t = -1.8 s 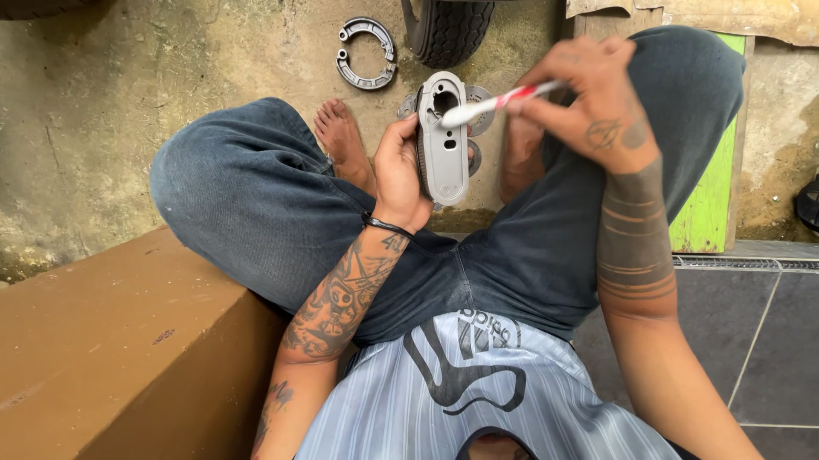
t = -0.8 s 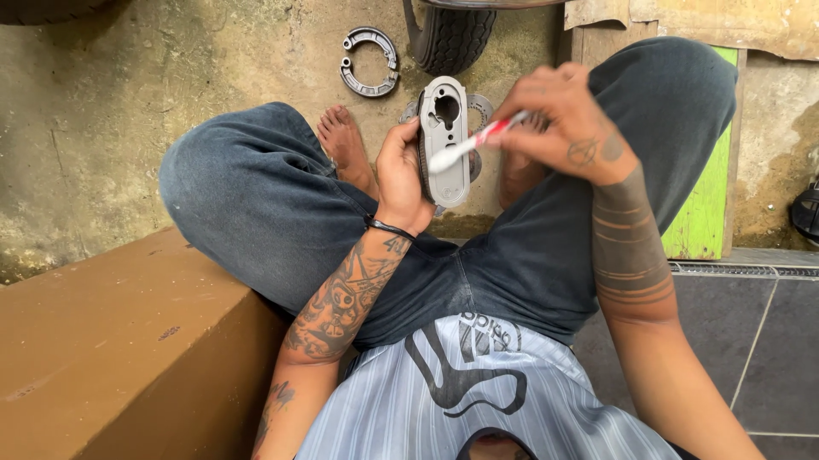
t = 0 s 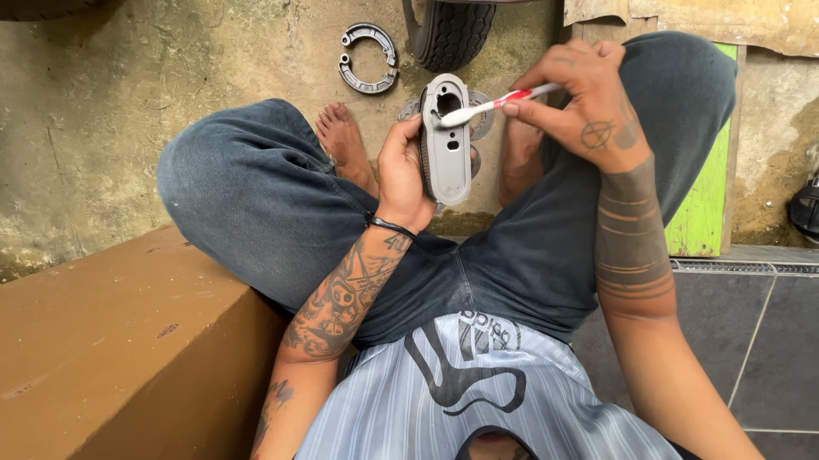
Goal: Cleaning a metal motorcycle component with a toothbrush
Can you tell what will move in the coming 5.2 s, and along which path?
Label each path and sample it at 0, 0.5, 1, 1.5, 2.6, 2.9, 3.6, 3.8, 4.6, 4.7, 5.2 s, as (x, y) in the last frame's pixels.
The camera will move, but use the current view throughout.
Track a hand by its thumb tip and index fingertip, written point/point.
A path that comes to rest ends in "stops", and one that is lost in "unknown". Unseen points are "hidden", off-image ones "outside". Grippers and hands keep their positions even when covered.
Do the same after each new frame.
red and white toothbrush: (514, 97) (493, 138) (516, 97) (496, 147) (492, 128) (488, 152) (496, 140) (504, 120) (511, 115) (528, 92) (517, 105)
left hand: (418, 117)/(452, 115) (420, 118)/(435, 118) (422, 118)/(456, 116) (421, 119)/(444, 119) (420, 121)/(430, 126) (426, 121)/(447, 122) (421, 121)/(441, 116) (424, 120)/(450, 124) (420, 121)/(454, 118) (418, 121)/(449, 120) (418, 117)/(438, 113)
right hand: (498, 116)/(511, 106) (482, 158)/(488, 142) (503, 107)/(521, 100) (485, 165)/(489, 150) (486, 146)/(490, 123) (480, 174)/(479, 155) (490, 161)/(491, 143) (497, 139)/(502, 119) (499, 126)/(491, 115) (514, 98)/(509, 88) (504, 118)/(502, 104)

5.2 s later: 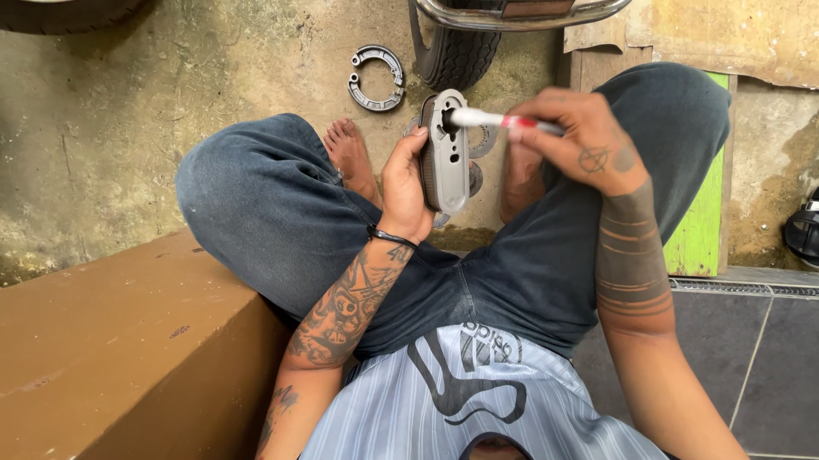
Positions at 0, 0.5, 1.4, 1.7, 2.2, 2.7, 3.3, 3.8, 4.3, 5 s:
gray oval metal air filter: (445, 152) (451, 152) (449, 147) (445, 147) (449, 151) (446, 143) (453, 159) (422, 150) (417, 163) (430, 169)
red and white toothbrush: (521, 123) (513, 135) (512, 122) (513, 121) (531, 123) (516, 142) (524, 172) (507, 156) (489, 190) (504, 151)
left hand: (425, 132)/(444, 129) (457, 135)/(445, 105) (451, 130)/(447, 102) (448, 128)/(445, 100) (454, 132)/(453, 104) (450, 125)/(444, 90) (456, 145)/(459, 105) (383, 116)/(437, 105) (397, 131)/(436, 105) (425, 129)/(448, 111)
right hand: (508, 134)/(507, 121) (500, 145)/(494, 132) (502, 131)/(500, 117) (500, 129)/(502, 115) (504, 126)/(503, 116) (497, 148)/(500, 132) (506, 156)/(512, 182) (503, 152)/(502, 172) (485, 191)/(488, 194) (504, 152)/(518, 170)

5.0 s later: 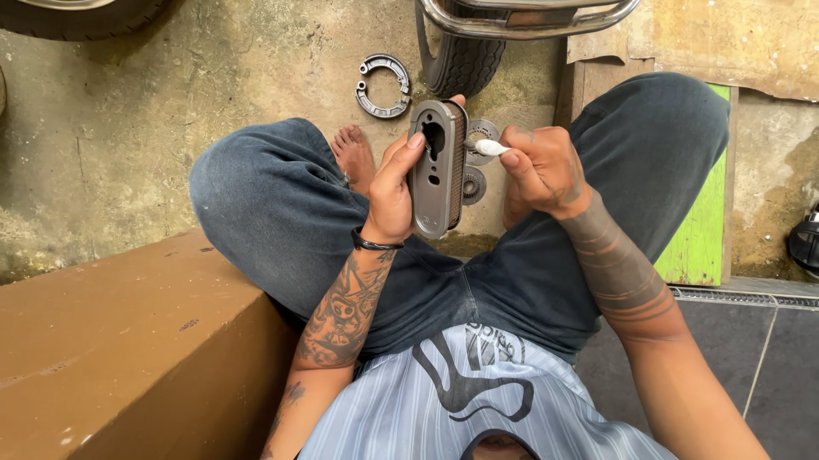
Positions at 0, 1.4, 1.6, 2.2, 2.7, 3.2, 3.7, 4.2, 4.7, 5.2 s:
gray oval metal air filter: (436, 167) (448, 163) (448, 163) (446, 164) (448, 162) (446, 160) (450, 159) (443, 151) (452, 144) (458, 142)
red and white toothbrush: (508, 152) (510, 166) (508, 183) (502, 153) (506, 147) (484, 172) (491, 162) (517, 131) (528, 114) (507, 139)
left hand: (432, 128)/(454, 111) (428, 142)/(441, 117) (429, 136)/(443, 120) (441, 150)/(459, 134) (430, 140)/(455, 137) (424, 126)/(465, 123) (466, 151)/(472, 142) (446, 138)/(463, 127) (449, 126)/(467, 122) (451, 121)/(474, 115)
right hand: (508, 153)/(522, 172) (508, 168)/(512, 179) (497, 188)/(502, 191) (500, 155)/(510, 175) (505, 148)/(520, 168) (479, 165)/(496, 186) (482, 163)/(489, 167) (508, 137)/(507, 130) (521, 120)/(515, 103) (505, 147)/(495, 133)

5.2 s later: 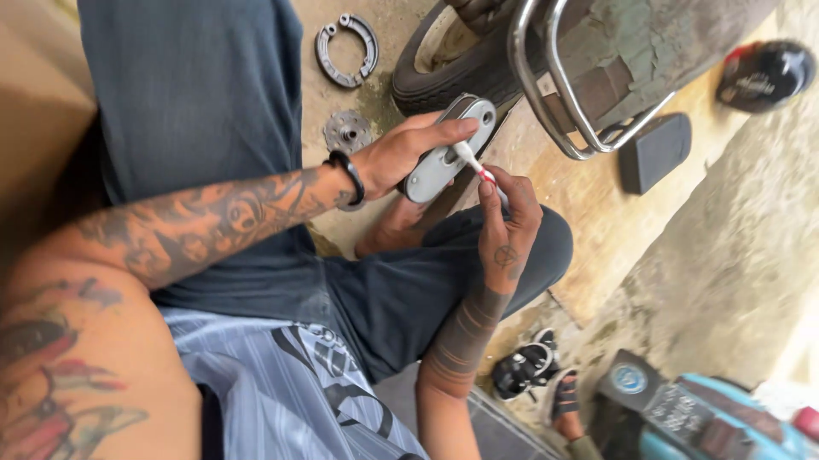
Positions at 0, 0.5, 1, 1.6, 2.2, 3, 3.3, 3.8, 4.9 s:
gray oval metal air filter: (448, 147) (462, 140) (435, 145) (425, 154) (417, 146) (413, 159) (413, 161) (417, 149) (415, 148)
red and white toothbrush: (489, 178) (502, 181) (495, 178) (440, 173) (434, 166) (491, 195) (490, 188) (449, 180) (457, 174)
left hand: (467, 127)/(471, 140) (478, 110)/(476, 139) (432, 106)/(445, 151) (418, 108)/(460, 130) (405, 97)/(411, 142) (413, 122)/(433, 167) (413, 125)/(435, 155) (410, 104)/(436, 141) (410, 101)/(433, 142)
right hand: (483, 182)/(483, 166) (500, 185)/(498, 172) (498, 178)/(496, 166) (441, 177)/(441, 162) (436, 175)/(435, 156) (490, 194)/(497, 194) (489, 187)/(497, 190) (442, 180)/(456, 176) (451, 176)/(463, 174)

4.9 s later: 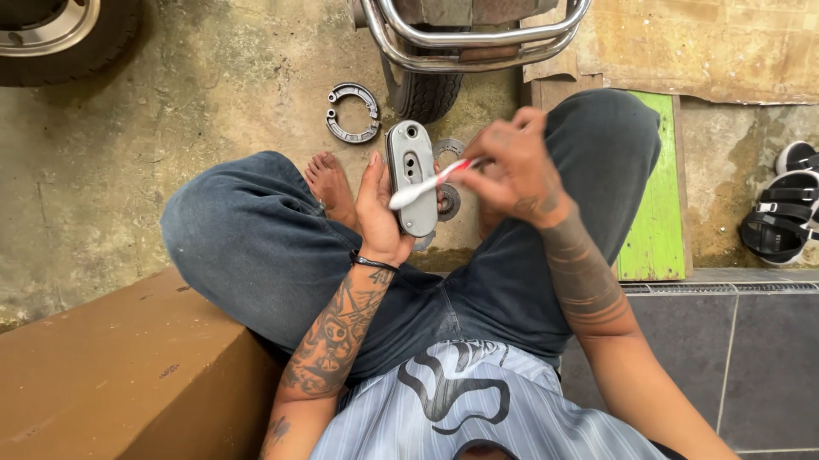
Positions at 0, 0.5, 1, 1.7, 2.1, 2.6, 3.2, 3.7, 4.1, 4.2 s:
red and white toothbrush: (456, 169) (484, 145) (450, 183) (452, 174) (467, 164) (467, 169) (478, 151) (467, 169) (488, 144) (485, 147)
right hand: (449, 178)/(463, 160) (476, 154)/(495, 136) (442, 191)/(455, 175) (444, 184)/(459, 166) (464, 171)/(474, 158) (466, 178)/(471, 171) (474, 159)/(484, 149) (462, 177)/(474, 164) (473, 157)/(485, 148) (476, 154)/(490, 144)

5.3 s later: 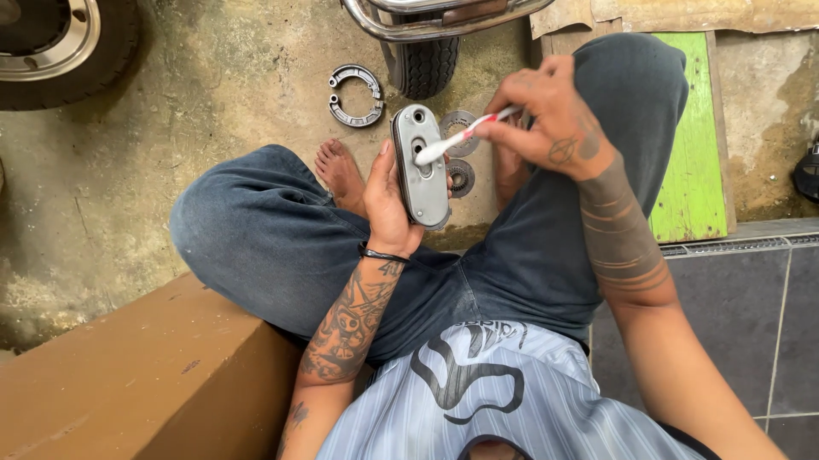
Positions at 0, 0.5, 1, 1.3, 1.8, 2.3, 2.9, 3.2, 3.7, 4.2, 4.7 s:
gray oval metal air filter: (421, 165) (415, 148) (441, 94) (420, 108) (418, 114) (407, 108) (405, 108) (408, 109) (390, 103) (374, 95) (384, 102)
red and white toothbrush: (484, 124) (457, 94) (540, 33) (501, 62) (489, 60) (498, 52) (492, 48) (495, 40) (497, 24) (484, 49) (492, 31)
left hand: (387, 144)/(431, 140) (376, 119)/(427, 109) (398, 60)/(453, 63) (380, 76)/(442, 64) (387, 96)/(422, 84) (372, 92)/(390, 53) (377, 93)/(396, 98) (380, 95)/(405, 92) (361, 90)/(365, 51) (344, 86)/(343, 46) (352, 96)/(358, 68)
right hand: (473, 134)/(489, 125) (444, 130)/(468, 85) (527, 56)/(549, 15) (485, 93)/(510, 42) (476, 91)/(493, 40) (481, 82)/(509, 32) (465, 76)/(497, 29) (471, 63)/(505, 21) (470, 41)/(513, 11) (457, 73)/(491, 30) (460, 52)/(503, 20)

